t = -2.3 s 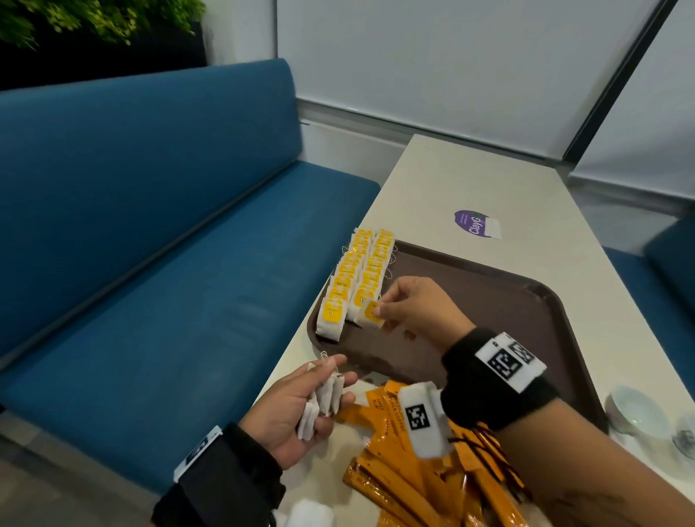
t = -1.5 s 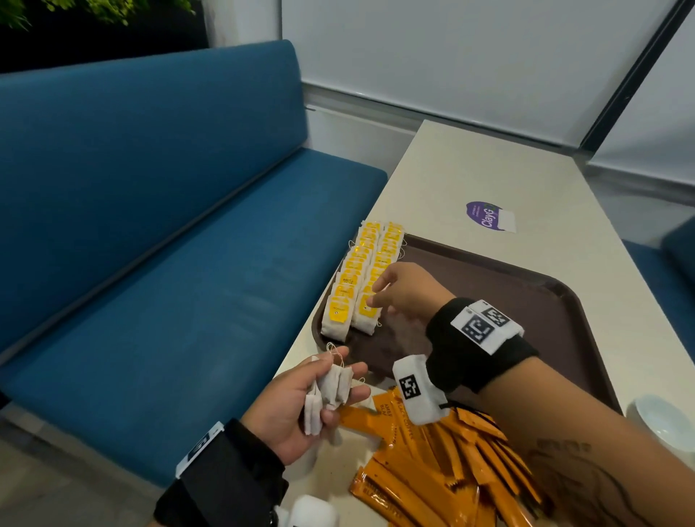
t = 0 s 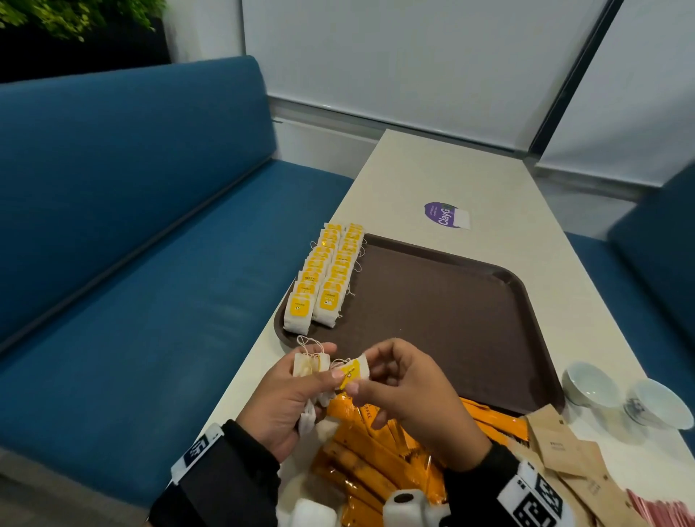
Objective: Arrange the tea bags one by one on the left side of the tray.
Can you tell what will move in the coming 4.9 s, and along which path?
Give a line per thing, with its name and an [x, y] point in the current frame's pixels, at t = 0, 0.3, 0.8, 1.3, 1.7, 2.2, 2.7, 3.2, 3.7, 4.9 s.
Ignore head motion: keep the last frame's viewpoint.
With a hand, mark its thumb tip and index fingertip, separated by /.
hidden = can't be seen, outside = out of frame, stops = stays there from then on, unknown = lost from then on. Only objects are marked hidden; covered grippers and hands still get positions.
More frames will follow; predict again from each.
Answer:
bunch of white tea bags: [308, 380] [299, 375] [281, 395] [281, 394] [290, 396] [294, 412] [265, 406] [269, 389] [281, 385] hidden
tea bag with yellow tag: [351, 373] [348, 368] [329, 318] [328, 310] [323, 311] [323, 311] [323, 311] hidden hidden hidden
tea bag with yellow tag: hidden hidden hidden hidden hidden [310, 452] [325, 360] [327, 312] [322, 312] [321, 312]
left hand: [345, 374]/[341, 347] [329, 358]/[326, 341] [290, 343]/[305, 349] [288, 353]/[307, 351] [307, 380]/[315, 359] [323, 396]/[324, 365] [288, 360]/[294, 346] [288, 356]/[298, 339] [288, 374]/[305, 338] [311, 359]/[314, 352]
right hand: [340, 385]/[357, 362] [350, 360]/[351, 360] [330, 305]/[332, 304] [330, 298]/[327, 298] [318, 337]/[329, 350] [311, 436]/[328, 417] [328, 362]/[338, 359] [333, 310]/[340, 313] [321, 306]/[337, 293] [317, 344]/[320, 347]

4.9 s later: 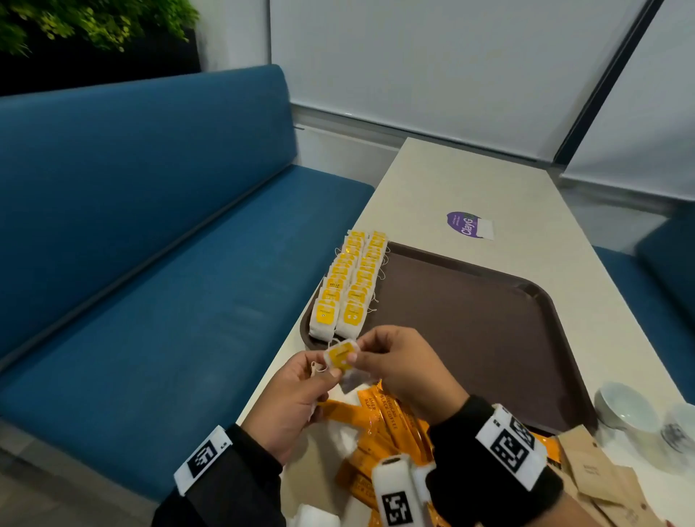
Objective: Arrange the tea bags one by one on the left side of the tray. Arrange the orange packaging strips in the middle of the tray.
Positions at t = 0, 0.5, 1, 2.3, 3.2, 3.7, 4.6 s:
tea bag with yellow tag: [343, 356] [345, 332] hidden hidden hidden hidden hidden
tea bag with yellow tag: hidden [313, 377] [324, 344] [325, 329] stops
pile of orange sachets: [391, 437] [391, 437] [391, 437] [391, 437] [436, 492] [431, 470] [461, 470]
left hand: [339, 367]/[342, 360] [303, 385]/[326, 351] [325, 341]/[323, 320] [307, 349]/[315, 329] [356, 449]/[363, 388] [340, 415]/[350, 401] [396, 503]/[405, 436]
right hand: [346, 352]/[349, 355] [352, 331]/[356, 333] [323, 334]/[329, 330] [336, 322]/[334, 316] [450, 488]/[447, 452] outside/[431, 518] [481, 495]/[485, 487]

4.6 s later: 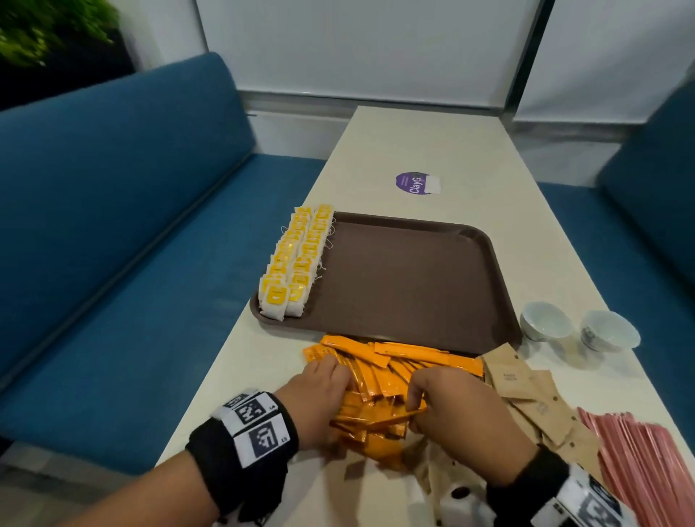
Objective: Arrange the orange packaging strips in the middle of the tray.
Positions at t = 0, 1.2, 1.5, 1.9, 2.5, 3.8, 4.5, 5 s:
pile of orange sachets: [378, 391] [343, 377] [343, 377] [381, 373] [389, 374] [354, 365] stops
bunch of orange sachets: hidden [321, 322] [298, 328] [270, 363] [278, 368] [302, 317] [297, 319] [286, 299]
orange coffee stick sachet: hidden hidden hidden hidden hidden hidden [332, 305] [368, 202]
left hand: [344, 433]/[351, 379] [341, 294]/[353, 311] [315, 305]/[311, 315] [292, 346]/[293, 350] [303, 355]/[308, 364] [318, 291]/[334, 298] [316, 295]/[319, 288] [302, 273]/[309, 274]
right hand: [404, 410]/[403, 402] [339, 315]/[339, 314] [315, 335]/[321, 320] [307, 392]/[341, 340] [321, 375]/[328, 348] [303, 318]/[303, 301] [350, 325]/[351, 309] [396, 206]/[395, 198]

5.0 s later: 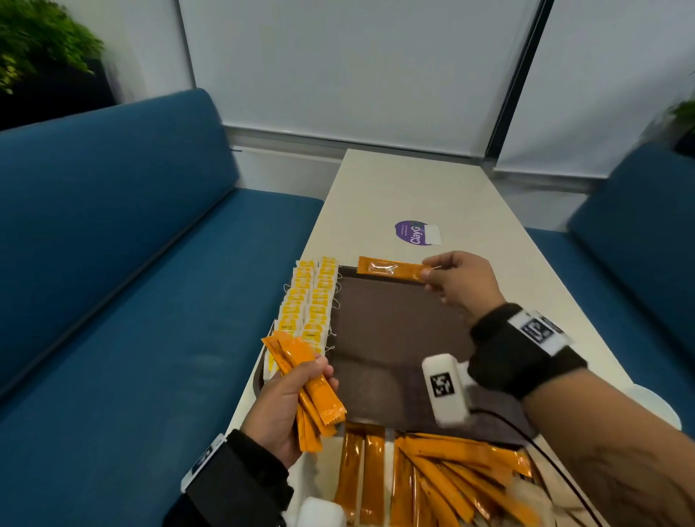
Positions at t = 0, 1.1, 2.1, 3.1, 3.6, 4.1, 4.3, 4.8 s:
orange coffee stick sachet: [393, 269] [360, 279] stops
orange coffee stick sachet: hidden hidden hidden [384, 278] [362, 278] stops
left hand: [324, 356]/[330, 354] [330, 383]/[330, 368] [337, 368]/[342, 352] [340, 375]/[340, 362] unknown
right hand: [422, 274]/[421, 265] [374, 267]/[378, 276] [346, 328]/[351, 320] [408, 284]/[396, 280] [382, 279]/[377, 274] [377, 270]/[378, 280] [376, 275]/[385, 279] [378, 283]/[391, 280]

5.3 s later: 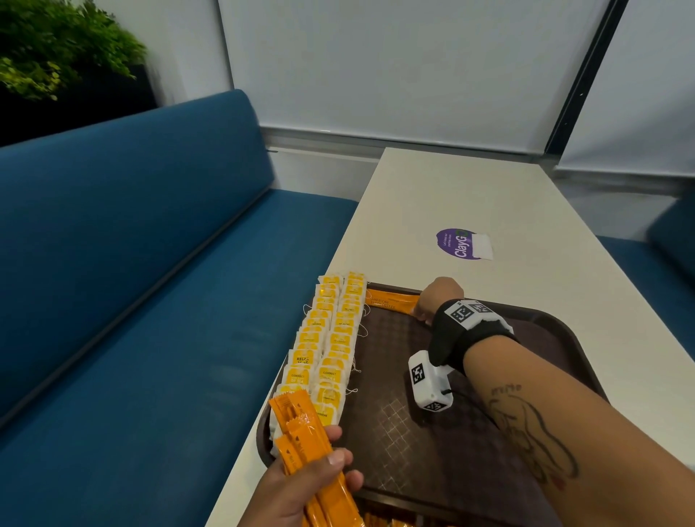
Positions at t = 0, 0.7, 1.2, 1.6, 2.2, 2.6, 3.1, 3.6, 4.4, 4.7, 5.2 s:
bunch of orange sachets: [314, 460] [325, 478] [335, 477] [334, 468] [317, 451] [312, 463] [313, 465] [317, 468] [337, 511] [326, 484] [320, 467]
orange coffee stick sachet: hidden hidden [374, 442] [372, 434] [409, 310] [391, 304] stops
orange coffee stick sachet: hidden hidden hidden hidden hidden hidden hidden hidden [326, 422] [410, 319] [391, 311]
left hand: [347, 459]/[348, 440] [353, 451]/[367, 418] [376, 459]/[375, 411] [373, 451]/[365, 410] [346, 420]/[334, 392] [337, 426]/[321, 409] [338, 431]/[322, 416] [343, 435]/[329, 419] [365, 453]/[360, 436] [355, 438]/[352, 430] [349, 436]/[348, 415]
right hand: [420, 308]/[429, 306] [344, 506]/[353, 450] [378, 483]/[372, 451] [371, 491]/[373, 446] [437, 317]/[431, 315] [415, 310]/[415, 305] [411, 308]/[423, 310] [424, 311]/[432, 312] [369, 456]/[371, 452] [441, 325]/[437, 324] [417, 311]/[416, 307]

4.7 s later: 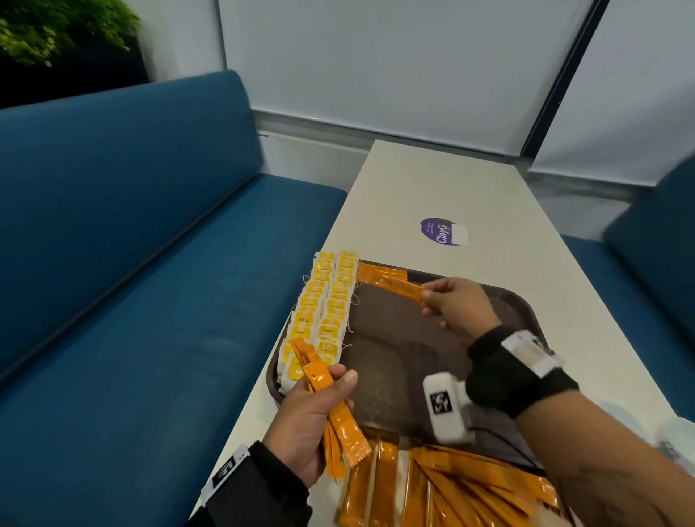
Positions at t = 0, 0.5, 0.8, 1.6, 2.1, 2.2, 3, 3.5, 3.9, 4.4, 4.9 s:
bunch of orange sachets: [330, 407] [325, 395] [324, 397] [320, 405] [325, 407] [326, 409] [335, 422] [330, 400] [323, 370] [310, 391] [316, 395]
orange coffee stick sachet: [399, 287] [379, 286] stops
orange coffee stick sachet: hidden hidden hidden hidden hidden hidden [406, 414] [398, 403] [388, 350] [380, 286] [379, 289]
left hand: [354, 373]/[351, 368] [350, 370]/[347, 359] [349, 372]/[346, 359] [342, 377]/[343, 367] [344, 366]/[349, 363] [353, 372]/[357, 359] [382, 408]/[371, 386] [377, 396]/[366, 376] [361, 355]/[352, 344] [334, 360]/[339, 358] [340, 367]/[345, 362]
right hand: [424, 293]/[422, 291] [402, 286]/[401, 283] [399, 286]/[401, 282] [402, 283]/[405, 278] [345, 430]/[358, 400] [342, 447]/[355, 415] [418, 387]/[413, 379] [417, 363]/[415, 332] [412, 329]/[409, 324] [400, 286]/[400, 283] [395, 281]/[402, 289]

